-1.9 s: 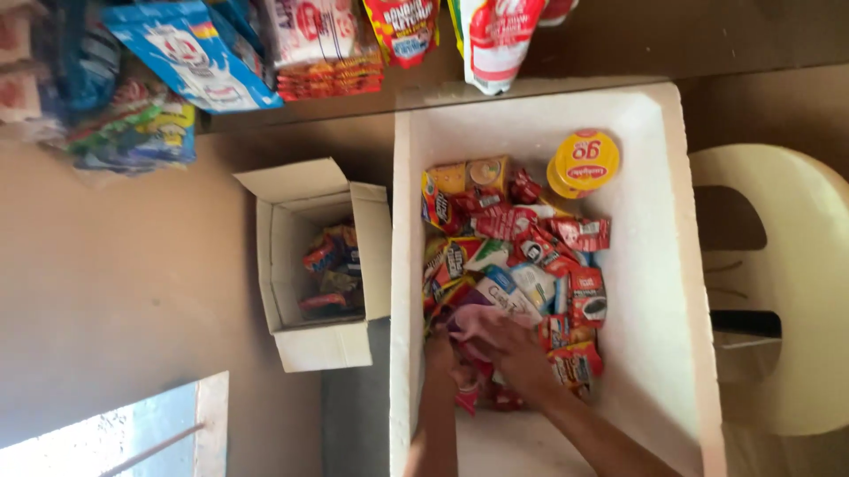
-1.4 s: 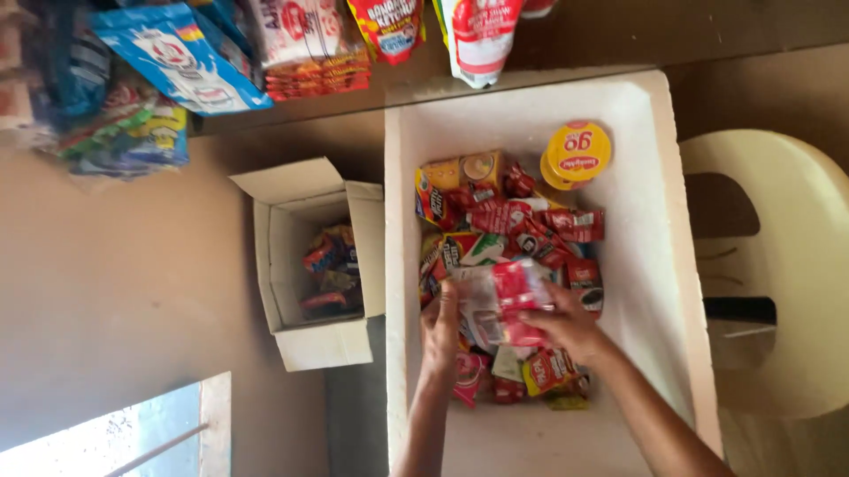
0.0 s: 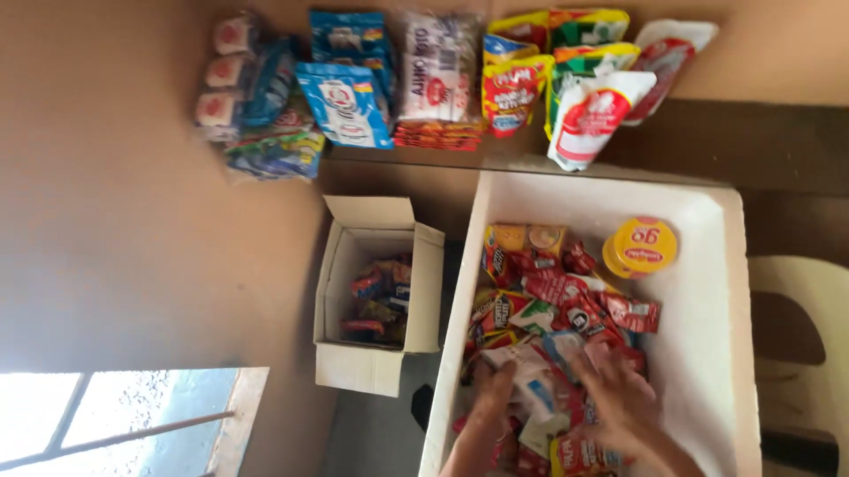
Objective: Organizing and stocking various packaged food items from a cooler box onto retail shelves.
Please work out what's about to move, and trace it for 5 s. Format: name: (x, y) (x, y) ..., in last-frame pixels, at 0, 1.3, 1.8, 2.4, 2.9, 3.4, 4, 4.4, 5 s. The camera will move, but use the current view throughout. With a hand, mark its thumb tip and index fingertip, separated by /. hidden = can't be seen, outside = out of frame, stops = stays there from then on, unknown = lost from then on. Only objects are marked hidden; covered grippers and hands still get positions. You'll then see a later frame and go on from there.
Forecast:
Curly Tops chocolate bag: (533, 384) (256, 108) (219, 74) (225, 62) (204, 11) (223, 46) (242, 83) stops
bundle of white-red packets and blue bag: (245, 77) (245, 77) (237, 96) (226, 117) (183, 164) (132, 141) (258, 87) (236, 62) (209, 26)
left hand: (510, 362)/(502, 353) (224, 159)/(234, 139) (240, 117)/(256, 114) (239, 109)/(258, 93) (199, 218)/(204, 208) (158, 228)/(165, 213) (264, 116)/(268, 116) (233, 82)/(241, 86) (191, 130)/(182, 129)
right hand: (592, 420)/(578, 344) (265, 96)/(278, 92) (255, 65)/(268, 75) (261, 47)/(269, 54) outside (303, 77)/(297, 84) (282, 59)/(296, 28) (274, 52)/(280, 16) (282, 84)/(284, 61)

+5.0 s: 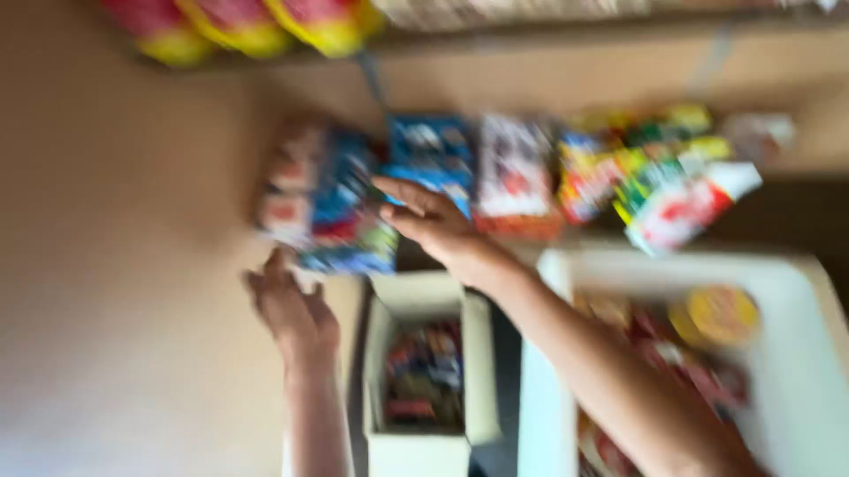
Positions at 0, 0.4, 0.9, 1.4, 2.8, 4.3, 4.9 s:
pink cloth: hidden (671, 436) (635, 451) (639, 425) (635, 395) (553, 421) (617, 453)
white and red Silver Swan soy sauce pouch: hidden (597, 413) (568, 408) (575, 412) (632, 455) (637, 430) (697, 350)
left hand: (280, 256)/(261, 248) (563, 380)/(566, 356) (555, 424)/(531, 394) (566, 427)/(550, 396) (602, 448)/(601, 400) (608, 475)/(618, 453) (653, 366)/(639, 324)
right hand: (387, 215)/(379, 184) (607, 331)/(600, 322) (638, 464)/(629, 422) (651, 428)/(651, 400) (687, 401)/(666, 379) (621, 453)/(629, 425) (706, 360)/(716, 327)

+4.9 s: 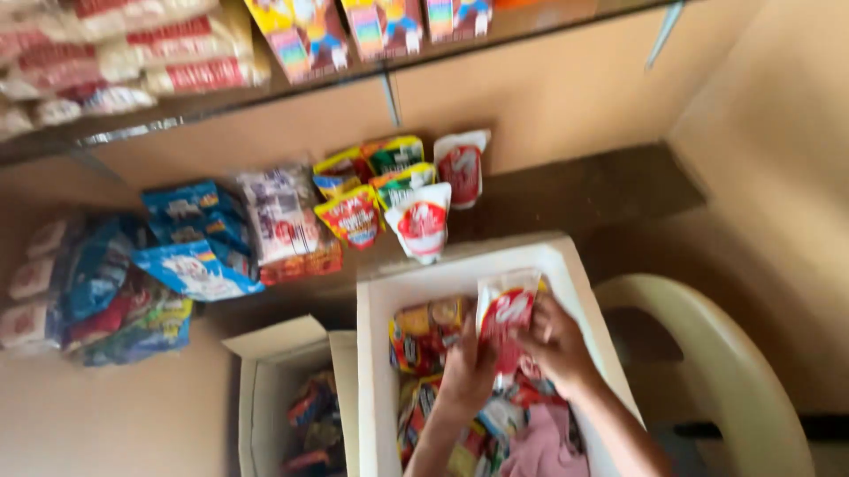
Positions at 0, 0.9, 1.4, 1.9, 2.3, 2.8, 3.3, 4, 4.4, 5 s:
pink cloth: (545, 444) (545, 444) (558, 420) (523, 440) (521, 430) (530, 379) (538, 370) (531, 393) (468, 412) (551, 384)
white and red Silver Swan soy sauce pouch: (507, 325) (465, 182) stops
red and yellow Datu Puti pouch: hidden hidden (454, 404) (456, 410) (463, 435) (478, 446) (478, 447) (492, 415) (479, 387) (451, 381)
left hand: (489, 350)/(474, 316) (480, 266)/(469, 239) (438, 431)/(430, 419) (477, 441)/(466, 419) (455, 427)/(462, 421) (444, 422)/(469, 397) (437, 420)/(463, 388) (450, 433)/(475, 411) (452, 443)/(456, 422) (445, 424)/(444, 402)
right hand: (512, 332)/(517, 301) (490, 203)/(514, 168) (517, 429)/(495, 386) (529, 421)/(517, 406) (535, 424)/(529, 419) (512, 386)/(508, 357) (547, 347)/(544, 333) (526, 376)/(521, 362) (459, 443)/(449, 432) (464, 376)/(465, 343)

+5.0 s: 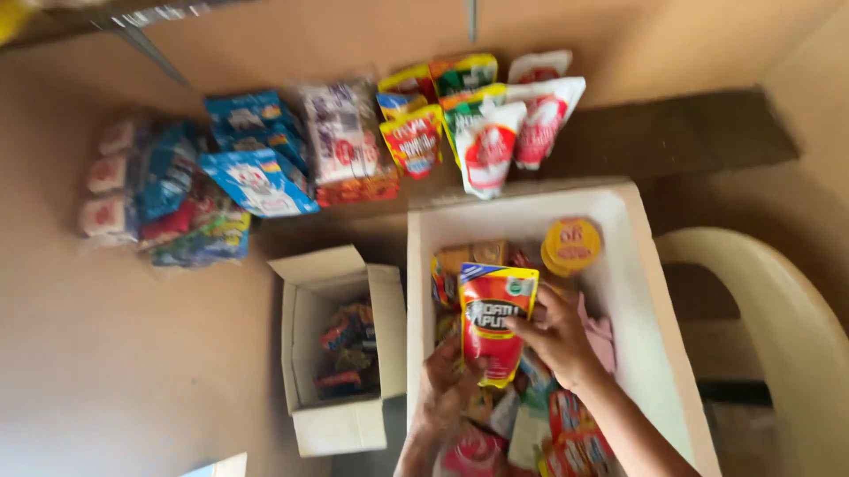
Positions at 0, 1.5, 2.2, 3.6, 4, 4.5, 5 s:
pink cloth: (597, 338) (572, 319) (557, 325) (608, 349) (528, 320) (600, 323) (600, 323)
red and yellow Datu Puti pouch: (495, 323) (422, 147) stops
red and yellow Datu Puti pouch: hidden (470, 320) (493, 339) (530, 344) (549, 315) (520, 338) (565, 248)
left hand: (485, 362)/(485, 343) (460, 320)/(458, 318) (470, 308)/(489, 308) (464, 345)/(495, 325) (497, 363)/(497, 328) (530, 371)/(520, 320) (552, 262)/(551, 248)
right hand: (507, 321)/(511, 290) (549, 356)/(555, 312) (543, 337)/(540, 318) (573, 319)/(572, 293) (523, 346)/(533, 315) (553, 340)/(547, 321) (579, 262)/(571, 237)

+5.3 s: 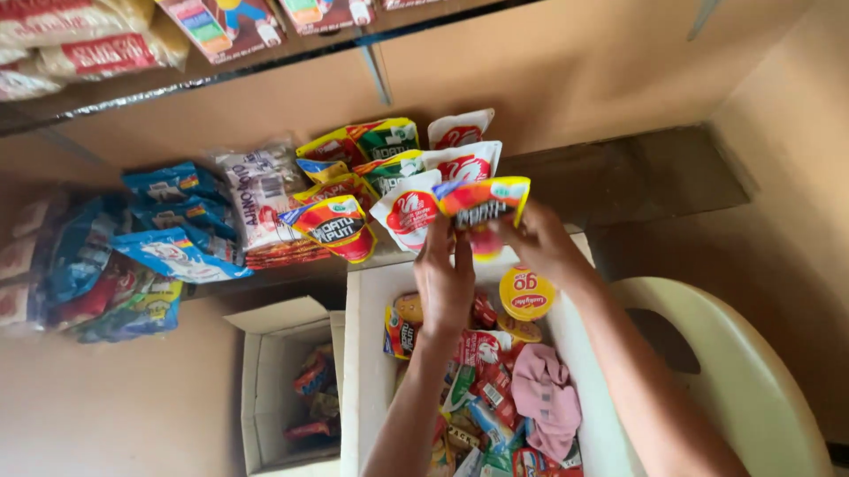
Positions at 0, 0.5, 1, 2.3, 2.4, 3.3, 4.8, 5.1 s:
pink cloth: (547, 397) (547, 397) (547, 397) (520, 359) (528, 376) (530, 430) hidden (541, 383)
red and yellow Datu Puti pouch: (483, 215) (469, 198) (463, 187) (466, 203) stops
red and yellow Datu Puti pouch: (407, 397) (407, 397) hidden (448, 397) (441, 411) (446, 430) (518, 359) (589, 243)
left hand: (460, 238)/(453, 215) (468, 237)/(430, 202) (428, 259)/(423, 236) (417, 399)/(444, 383) (414, 407)/(440, 384) (383, 432)/(387, 406) (536, 427)/(533, 385) (581, 325)/(546, 266)
right hand: (494, 229)/(493, 216) (473, 226)/(486, 203) (473, 222)/(488, 186) (492, 375)/(493, 346) (508, 370)/(507, 345) (488, 436)/(500, 376) (526, 374)/(510, 344) (589, 269)/(583, 240)

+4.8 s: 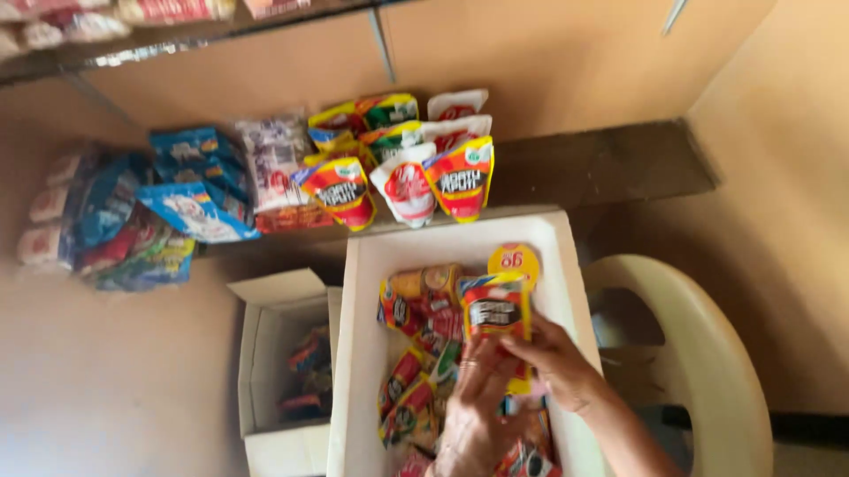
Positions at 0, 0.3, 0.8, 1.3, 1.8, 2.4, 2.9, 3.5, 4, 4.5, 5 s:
pink cloth: hidden (525, 371) (525, 371) (525, 371) (530, 353) (406, 389) (466, 346) (488, 353) (449, 427) (536, 423) (442, 410)
red and yellow Datu Puti pouch: (496, 325) (570, 224) (518, 143) stops
red and yellow Datu Puti pouch: (409, 411) hidden hidden hidden (402, 361) (430, 390) (459, 420) (485, 422) (461, 392) (477, 411) (457, 378)
left hand: (508, 388)/(508, 348) (556, 299)/(529, 245) (546, 191)/(512, 157) (504, 265)/(507, 250) (407, 383)/(403, 382) (418, 404)/(428, 389) (466, 398)/(466, 383) (476, 418)/(474, 375) (446, 411)/(458, 381) (458, 454)/(458, 405) (441, 433)/(455, 386)
right hand: (504, 342)/(493, 317) (570, 252)/(567, 226) (530, 157)/(520, 149) (559, 176)/(563, 165) (505, 382)/(481, 340) (428, 369)/(433, 358) (459, 344)/(469, 334) (486, 354)/(494, 339) (430, 460)/(437, 417) (502, 390)/(501, 364) (437, 406)/(441, 390)

